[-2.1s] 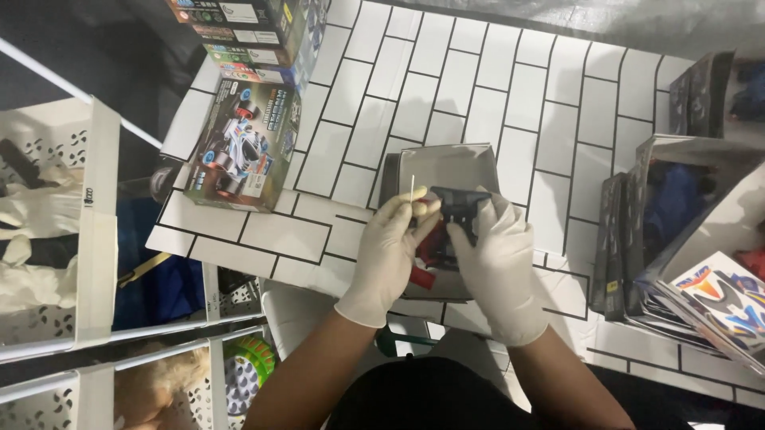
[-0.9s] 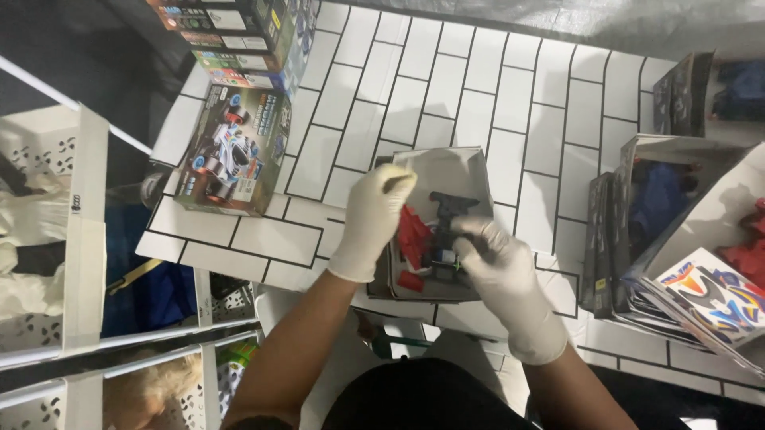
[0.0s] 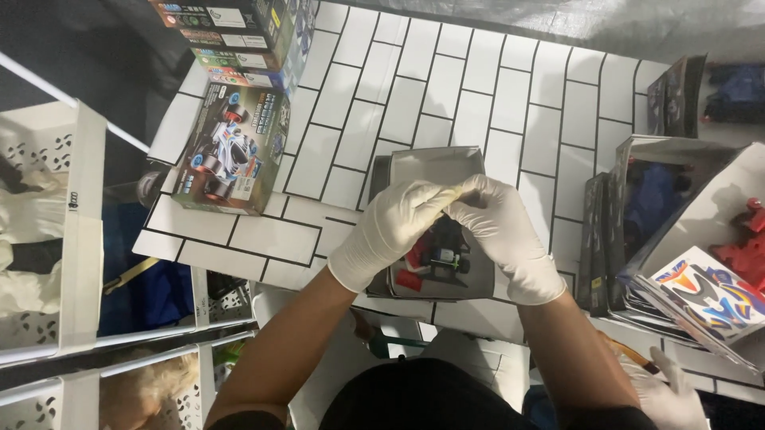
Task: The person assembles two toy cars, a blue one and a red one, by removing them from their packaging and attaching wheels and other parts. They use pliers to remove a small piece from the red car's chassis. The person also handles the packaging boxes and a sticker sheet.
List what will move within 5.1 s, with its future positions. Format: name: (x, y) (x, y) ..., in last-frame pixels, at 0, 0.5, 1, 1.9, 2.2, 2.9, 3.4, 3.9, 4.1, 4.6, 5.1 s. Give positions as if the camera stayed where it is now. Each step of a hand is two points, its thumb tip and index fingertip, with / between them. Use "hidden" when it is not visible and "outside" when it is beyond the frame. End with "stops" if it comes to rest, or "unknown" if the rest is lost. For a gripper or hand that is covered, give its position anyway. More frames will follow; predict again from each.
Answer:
black toy car chassis: (448, 245) (448, 245) (448, 245) (435, 240) (428, 242) (419, 232) (424, 230) (423, 229) (423, 229) (406, 221) (421, 225)
thin metal axle with wheel: (454, 193) (447, 191) (436, 197) (416, 208) (408, 212) hidden hidden hidden hidden hidden hidden
left hand: (446, 213)/(450, 193) (443, 209)/(447, 190) (401, 200)/(413, 162) (444, 228)/(454, 211) (437, 232)/(448, 219) (420, 225)/(430, 210) (425, 218)/(428, 214) (418, 222)/(427, 218) (419, 222)/(430, 218) (404, 212)/(401, 203) (407, 231)/(426, 215)
right hand: (446, 211)/(446, 199) (444, 205)/(445, 196) (461, 209)/(450, 192) (448, 229)/(455, 222) (433, 230)/(439, 222) (433, 218)/(433, 219) (448, 219)/(447, 220) (433, 221)/(433, 218) (433, 217)/(434, 218) (449, 226)/(449, 222) (420, 230)/(420, 220)

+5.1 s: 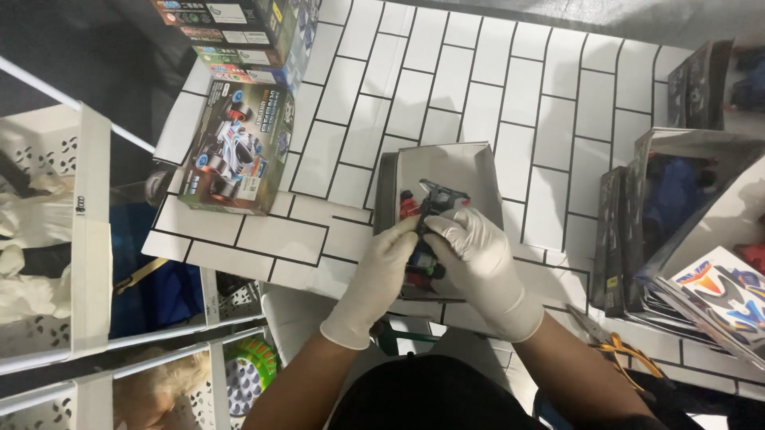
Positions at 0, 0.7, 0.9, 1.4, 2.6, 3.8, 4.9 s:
black toy car chassis: (430, 227) (407, 206) (414, 202) (387, 197) (437, 236) (436, 247) (434, 269)
left hand: (416, 235)/(435, 217) (421, 225)/(411, 191) (435, 229)/(407, 195) (415, 222)/(384, 191) (448, 186)/(450, 160) (399, 221)/(423, 209) (445, 246)/(438, 220)
right hand: (429, 231)/(429, 222) (434, 251)/(442, 233) (435, 240)/(435, 231) (554, 216)/(531, 200) (469, 182)/(460, 172) (483, 249)/(504, 189) (512, 248)/(492, 251)

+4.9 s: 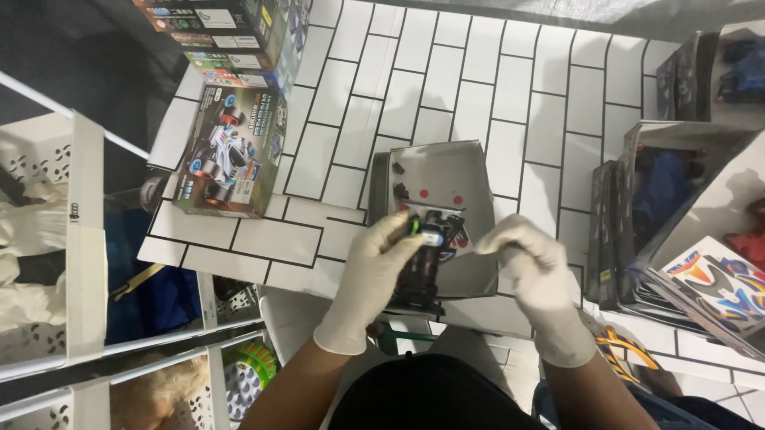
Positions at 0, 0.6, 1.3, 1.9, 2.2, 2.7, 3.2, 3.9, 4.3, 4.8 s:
black toy car chassis: (421, 265) (418, 255) (411, 264) (411, 264) (411, 264) (411, 264) (405, 254) (407, 252) (409, 258) (412, 238)
thin metal axle with wheel: hidden hidden (430, 196) (461, 200) (457, 197) hidden hidden hidden hidden hidden
left hand: (434, 243)/(427, 218) (428, 234)/(410, 204) (424, 213)/(417, 207) (457, 219)/(462, 187) (462, 220)/(462, 192) (428, 194)/(435, 158) (393, 223)/(391, 208) (422, 245)/(426, 221) (418, 246)/(424, 228) (419, 247)/(402, 203)
right hand: (501, 244)/(481, 247) (455, 220)/(456, 213) (539, 183)/(517, 185) (448, 208)/(448, 194) (445, 209)/(442, 199) (462, 196)/(448, 180) (415, 239)/(415, 199) (429, 238)/(419, 202) (429, 244)/(419, 222) (449, 231)/(458, 210)

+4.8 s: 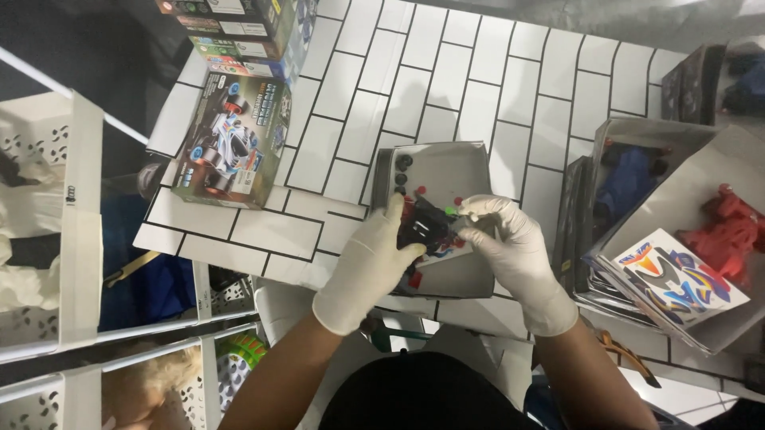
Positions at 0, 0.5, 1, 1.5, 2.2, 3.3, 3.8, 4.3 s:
orange-handled pliers: (613, 345) (613, 345) (604, 342) (520, 316) (500, 234) (496, 245) (495, 242) (469, 245)
small silver motor: (439, 225) (442, 227) (414, 229) (419, 226) (426, 212) (432, 192) (434, 206) (434, 200)
left hand: (425, 246)/(409, 201) (446, 239)/(444, 236) (418, 214)/(438, 218) (424, 208)/(449, 218) (426, 202)/(452, 219) (423, 184)/(448, 177) (431, 187)/(453, 207) (432, 186)/(450, 180)
right hand: (455, 231)/(465, 210) (499, 296)/(503, 290) (599, 374)/(623, 342) (533, 350)/(500, 307) (500, 262)/(478, 222) (482, 268)/(465, 225) (488, 264)/(468, 226) (455, 262)/(457, 212)

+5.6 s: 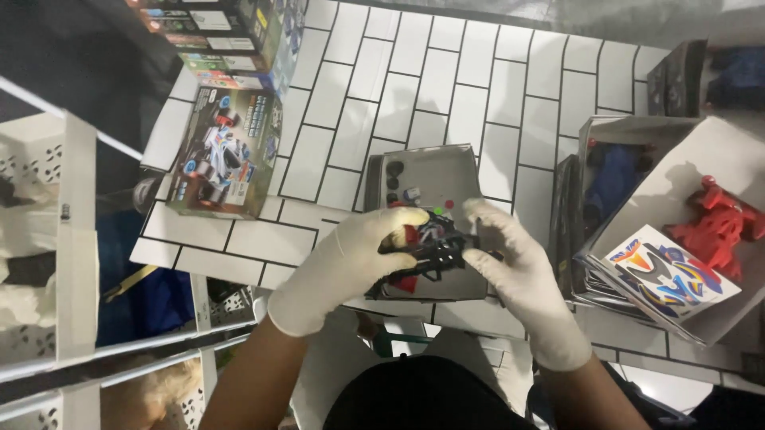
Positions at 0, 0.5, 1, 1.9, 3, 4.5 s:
black toy car chassis: (424, 256) (411, 213) (411, 211) (400, 208) (399, 207) (336, 224)
open cardboard tray with red car parts: (434, 222) (434, 222) (434, 222) (434, 222) (434, 222) (373, 218)
left hand: (417, 266)/(426, 214) (403, 198)/(435, 194) (402, 222)/(410, 204) (384, 213)/(400, 182) (392, 200)/(406, 180) (321, 211)/(315, 207)
right hand: (463, 253)/(475, 207) (427, 252)/(445, 242) (423, 248)/(421, 226) (411, 239)/(398, 224) (405, 238)/(406, 243) (422, 221)/(427, 220)

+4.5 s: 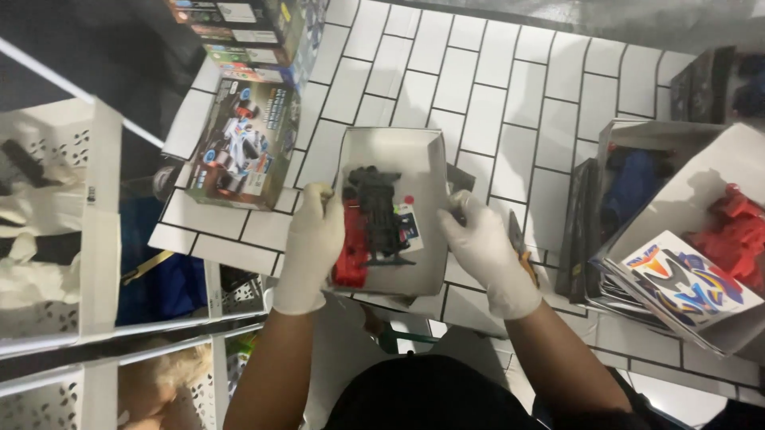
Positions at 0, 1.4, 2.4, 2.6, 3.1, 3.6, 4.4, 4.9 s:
open cardboard tray with red car parts: (388, 211) (357, 211) (342, 204) (318, 210) (269, 187) (347, 205) (342, 255) hidden
printed toy car box lid: hidden hidden (388, 216) (375, 216) (399, 156) (474, 139) (344, 182) (339, 203)
left hand: (339, 202)/(333, 197) (316, 216)/(309, 216) (302, 191)/(299, 180) (289, 204)/(292, 198) (232, 180)/(240, 184) (329, 198)/(306, 176) (320, 192)/(311, 181) (331, 286)/(314, 266)
right hand: (438, 216)/(443, 215) (399, 226)/(414, 218) (402, 201)/(401, 199) (389, 224)/(379, 215) (436, 220)/(433, 213) (473, 204)/(494, 167) (404, 209)/(402, 186) (385, 222)/(392, 205)

